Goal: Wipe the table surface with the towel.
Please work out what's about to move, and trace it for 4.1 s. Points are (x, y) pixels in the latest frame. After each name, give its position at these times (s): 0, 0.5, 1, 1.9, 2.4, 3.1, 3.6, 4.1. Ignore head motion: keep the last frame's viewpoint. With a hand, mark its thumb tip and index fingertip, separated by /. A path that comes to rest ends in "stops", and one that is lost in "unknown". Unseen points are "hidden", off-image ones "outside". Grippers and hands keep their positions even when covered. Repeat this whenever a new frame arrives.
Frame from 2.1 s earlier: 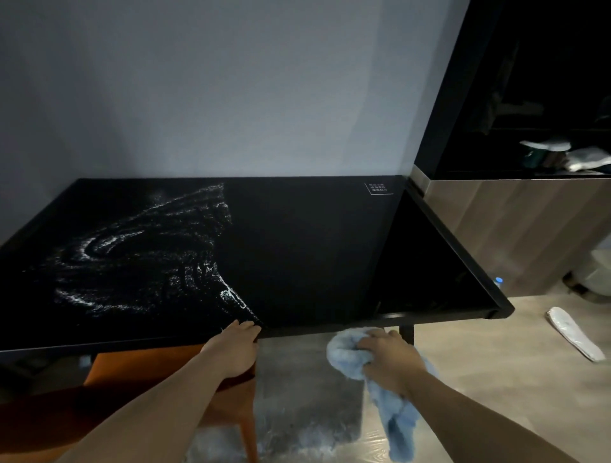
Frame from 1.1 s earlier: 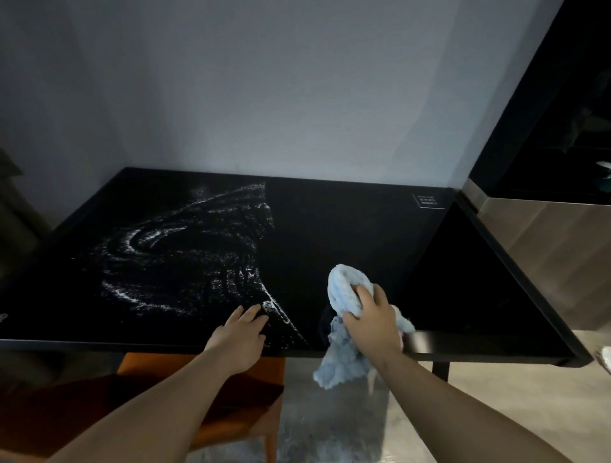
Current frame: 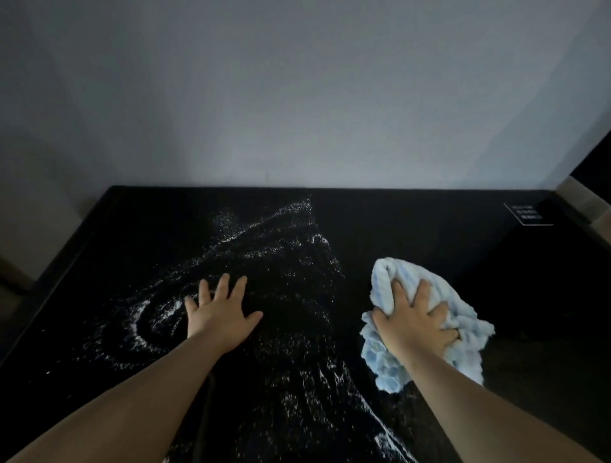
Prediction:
light blue towel: (423, 322) (402, 240) (343, 247) (130, 333) outside outside outside outside
left hand: (261, 307)/(241, 270) (270, 298)/(246, 245) (268, 296)/(249, 246) (66, 332)/(64, 343) outside outside outside outside/(1, 190)
right hand: (370, 306)/(396, 278) (366, 230)/(381, 211) (321, 239)/(312, 227) (133, 290)/(97, 269) outside outside outside (70, 267)/(77, 254)

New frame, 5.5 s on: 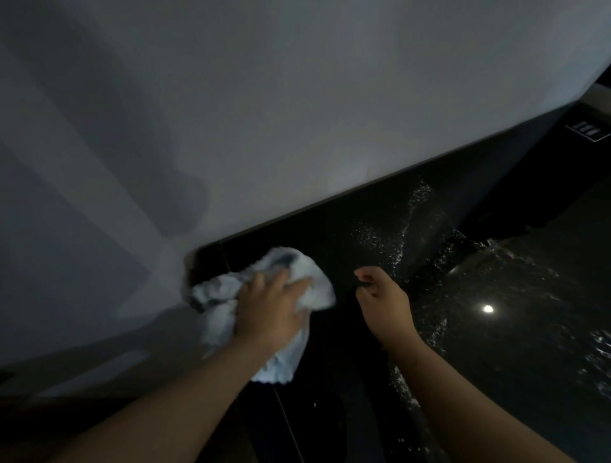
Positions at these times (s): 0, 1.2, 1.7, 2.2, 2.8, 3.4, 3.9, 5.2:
light blue towel: (264, 310) (257, 275) (297, 303) (291, 258) (274, 249) (337, 270) (342, 240) (344, 206)
left hand: (304, 301)/(313, 277) (295, 260)/(297, 243) (335, 305)/(348, 278) (326, 254)/(333, 234) (313, 231)/(309, 215) (370, 255)/(374, 233) (375, 236)/(381, 219) (377, 196)/(375, 176)
right hand: (361, 285)/(352, 268) (364, 295)/(358, 265) (365, 296)/(360, 264) (375, 292)/(363, 262) (380, 285)/(375, 254) (429, 290)/(440, 261) (432, 294)/(440, 261) (492, 246)/(482, 237)

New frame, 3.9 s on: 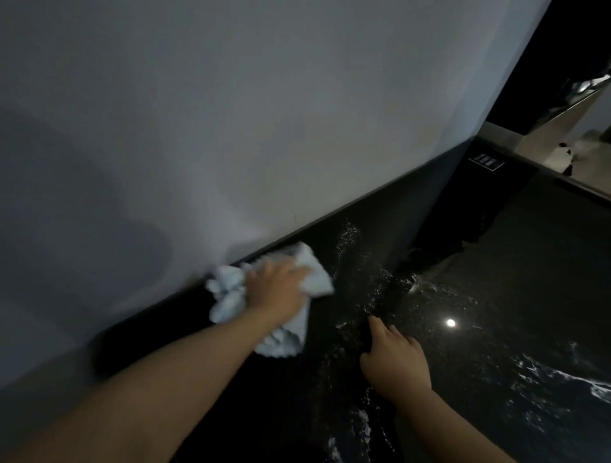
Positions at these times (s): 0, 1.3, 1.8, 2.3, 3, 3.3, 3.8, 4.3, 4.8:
light blue towel: (272, 296) (274, 258) (295, 242) (321, 228) (345, 259) (324, 243) (339, 295) (363, 333) (405, 281)
left hand: (304, 287)/(310, 268) (305, 245)/(302, 225) (321, 227)/(317, 208) (348, 216)/(345, 197) (374, 252)/(380, 233) (354, 237)/(354, 215) (373, 294)/(384, 275) (391, 316)/(402, 305) (439, 288)/(449, 273)
right hand: (362, 344)/(368, 306) (413, 284)/(404, 275) (408, 267)/(407, 257) (406, 271)/(407, 251) (408, 270)/(407, 251) (414, 271)/(407, 250) (411, 274)/(408, 252) (475, 293)/(457, 276) (481, 309)/(472, 287)

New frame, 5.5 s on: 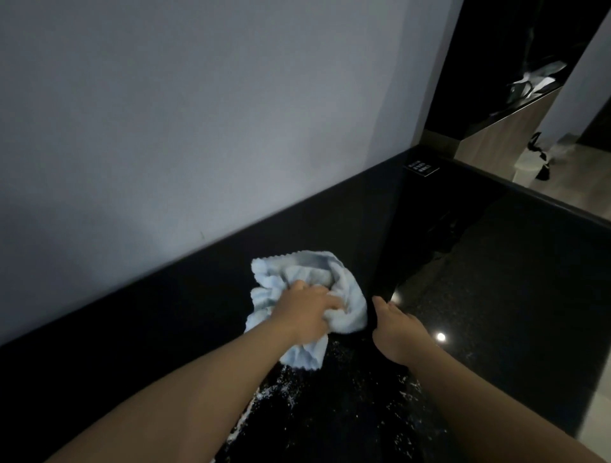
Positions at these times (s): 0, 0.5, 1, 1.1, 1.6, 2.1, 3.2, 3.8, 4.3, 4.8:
light blue towel: (305, 304) (327, 292) (424, 313) (428, 324) (384, 291) (329, 350) (430, 302) (444, 332) (531, 446) (500, 410)
left hand: (327, 317)/(347, 308) (333, 260)/(317, 236) (293, 301)/(290, 277) (284, 320)/(276, 290) (273, 319)/(280, 294) (265, 326)/(274, 295) (293, 328)/(299, 301) (291, 361)/(295, 340) (293, 388)/(297, 356) (288, 400)/(298, 362)
right hand: (375, 324)/(373, 292) (354, 243)/(321, 249) (386, 279)/(397, 254) (373, 302)/(388, 274) (365, 262)/(377, 238) (297, 346)/(290, 334) (391, 275)/(405, 253) (427, 296)/(430, 271) (475, 407)/(498, 378) (457, 371)/(473, 333)

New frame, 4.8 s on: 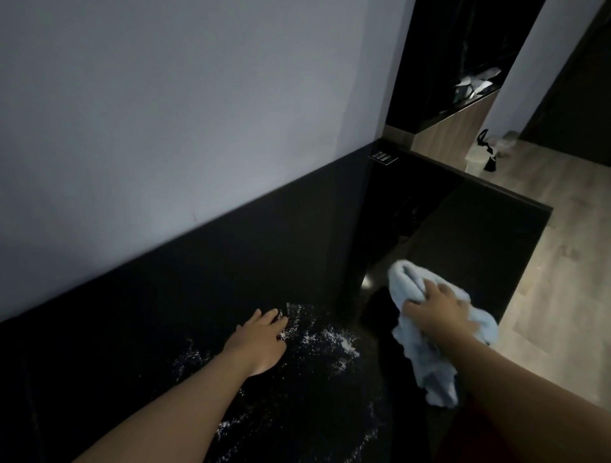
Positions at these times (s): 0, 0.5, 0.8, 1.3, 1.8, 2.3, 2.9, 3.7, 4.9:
light blue towel: (436, 327) (392, 323) (331, 352) (318, 313) (316, 323) (296, 312) (236, 312) (159, 382) outside
left hand: (280, 336)/(286, 311) (257, 335)/(264, 296) (236, 337)/(244, 306) (224, 340)/(244, 306) (176, 361)/(167, 332) (138, 395)/(129, 367) (126, 402)/(132, 365) (80, 437)/(80, 395) outside/(25, 444)
right hand: (406, 303)/(418, 277) (368, 301)/(378, 276) (301, 347)/(303, 309) (292, 315)/(289, 280) (287, 326)/(287, 291) (265, 316)/(265, 281) (216, 327)/(200, 293) (143, 413)/(110, 405) outside

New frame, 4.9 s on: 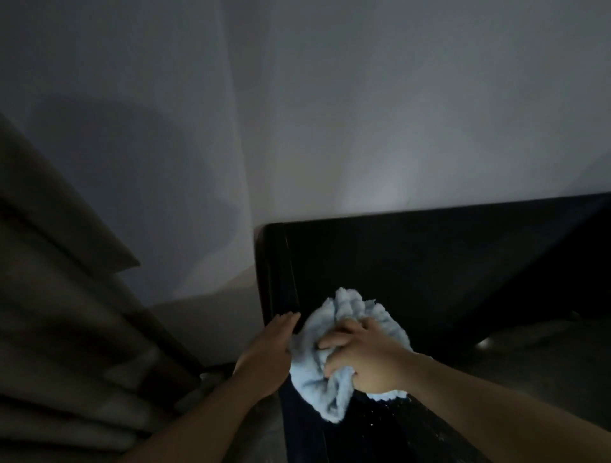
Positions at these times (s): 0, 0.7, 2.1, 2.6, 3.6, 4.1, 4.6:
light blue towel: (346, 351) (423, 394) outside outside outside outside outside
left hand: (289, 339)/(302, 307) (340, 398)/(335, 358) outside/(289, 442) outside/(299, 435) outside outside/(308, 457) outside/(371, 430)
right hand: (341, 370)/(316, 365) (427, 412)/(403, 425) (406, 461)/(382, 423) outside/(398, 428) outside/(384, 429) outside/(403, 462) outside/(495, 407)

